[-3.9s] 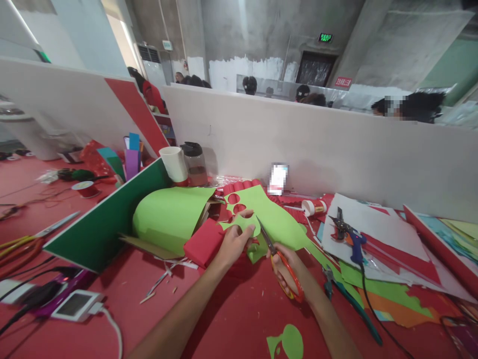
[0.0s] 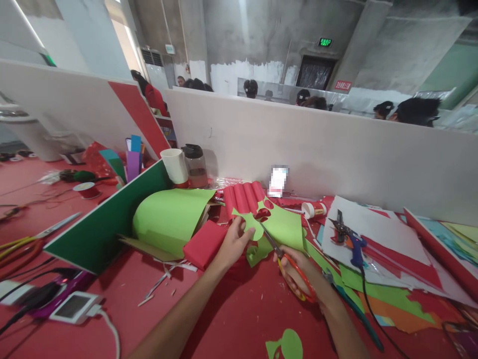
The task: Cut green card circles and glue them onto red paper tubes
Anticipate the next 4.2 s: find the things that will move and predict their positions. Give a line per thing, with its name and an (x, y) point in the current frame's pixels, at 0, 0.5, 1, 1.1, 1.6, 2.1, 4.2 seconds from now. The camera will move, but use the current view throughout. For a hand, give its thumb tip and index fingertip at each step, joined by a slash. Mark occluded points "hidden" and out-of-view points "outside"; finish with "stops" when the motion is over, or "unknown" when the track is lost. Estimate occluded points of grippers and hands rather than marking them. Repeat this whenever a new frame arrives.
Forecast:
red-orange handled scissors: (285, 260) (279, 261) (274, 261) (273, 259) (268, 263) hidden (275, 262)
left hand: (257, 227)/(248, 231) (257, 230)/(250, 231) (261, 232)/(260, 222) (261, 231)/(262, 228) (257, 226)/(257, 222) (257, 227)/(257, 218) (259, 231)/(259, 227)

